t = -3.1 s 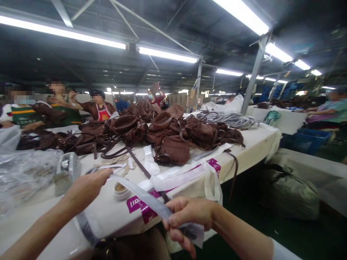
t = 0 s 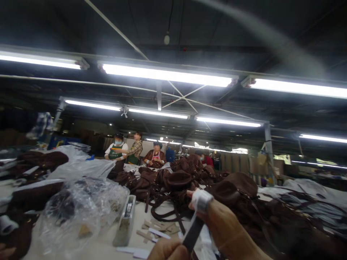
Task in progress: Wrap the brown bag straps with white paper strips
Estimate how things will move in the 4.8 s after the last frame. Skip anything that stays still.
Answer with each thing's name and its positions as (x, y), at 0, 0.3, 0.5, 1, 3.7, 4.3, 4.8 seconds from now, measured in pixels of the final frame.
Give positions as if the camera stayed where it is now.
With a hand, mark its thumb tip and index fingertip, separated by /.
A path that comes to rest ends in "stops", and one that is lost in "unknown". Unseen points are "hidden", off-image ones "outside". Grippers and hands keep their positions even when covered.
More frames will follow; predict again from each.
strap wrapped in white paper: (198, 213) (189, 227) (189, 259) (228, 245) (110, 188) (118, 192) (127, 172)
right hand: (200, 209)/(187, 199) (189, 237)/(183, 237) outside (237, 230)/outside (123, 132)/(109, 150) (132, 146)/(132, 150) (151, 131)/(150, 142)

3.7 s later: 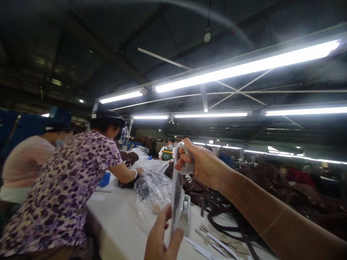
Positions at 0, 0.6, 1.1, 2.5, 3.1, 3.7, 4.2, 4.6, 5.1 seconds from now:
strap wrapped in white paper: (179, 177) (183, 181) (189, 168) (179, 188) (175, 243) (174, 210) (183, 184) (186, 185) (183, 177)
left hand: (179, 226)/(169, 206) (168, 216)/(172, 231) (182, 219)/(182, 233) (175, 199)/(178, 218) (171, 232)/(174, 255) (166, 234)/(167, 227) (174, 201)/(172, 207) (176, 207)/(178, 205) (174, 200)/(179, 198)
right hand: (184, 139)/(179, 151) (191, 149)/(190, 152) (206, 138)/(206, 146) (180, 178)/(183, 186) (176, 233)/outside (173, 195)/(174, 210) (190, 178)/(186, 180) (191, 179)/(185, 179) (184, 166)/(180, 163)

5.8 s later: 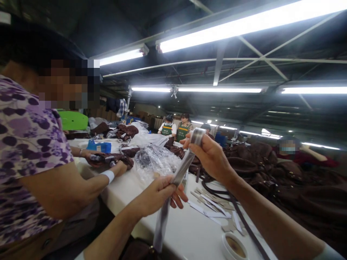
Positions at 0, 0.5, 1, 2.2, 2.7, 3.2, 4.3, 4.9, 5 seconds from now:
strap wrapped in white paper: (184, 162) (185, 177) (177, 158) (185, 144) (203, 169) (195, 168) (186, 169) (171, 148) (171, 140)
brown bag with gold eyelets: (138, 251) (135, 254) (148, 250) (161, 236) hidden hidden (139, 227) (124, 235) (129, 232)
left hand: (180, 187)/(182, 191) (183, 187)/(184, 195) (172, 186)/(175, 179) (174, 185)/(171, 176) (168, 193)/(168, 199) (166, 194)/(165, 215) (169, 172)/(169, 174) (169, 153)/(168, 167) (170, 144)/(173, 155)
right hand: (189, 144)/(187, 145) (188, 176)/(191, 179) (187, 147)/(192, 147) (194, 133)/(209, 155) (214, 153)/(237, 180) (214, 155)/(207, 177) (198, 156)/(194, 177) (177, 137)/(172, 142) (176, 124)/(170, 130)

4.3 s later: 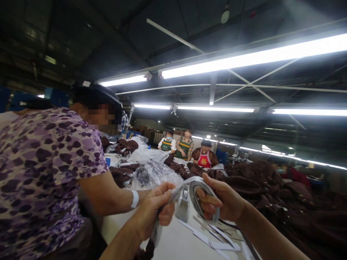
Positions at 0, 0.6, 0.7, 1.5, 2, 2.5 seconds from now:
strap wrapped in white paper: (191, 188) (176, 166) (176, 159) (190, 135) (193, 134) (201, 151)
brown bag with gold eyelets: (145, 252) outside (136, 257) (146, 232) (154, 237) (170, 250)
left hand: (174, 191)/(174, 193) (173, 171)/(173, 186) (175, 162)/(177, 173) (183, 158)/(184, 160) (180, 167)/(183, 169) (195, 190)/(196, 185)
right hand: (202, 175)/(200, 196) (181, 155)/(177, 161) (180, 144)/(176, 150) (195, 119)/(196, 122) (202, 115)/(202, 118) (207, 139)/(199, 141)

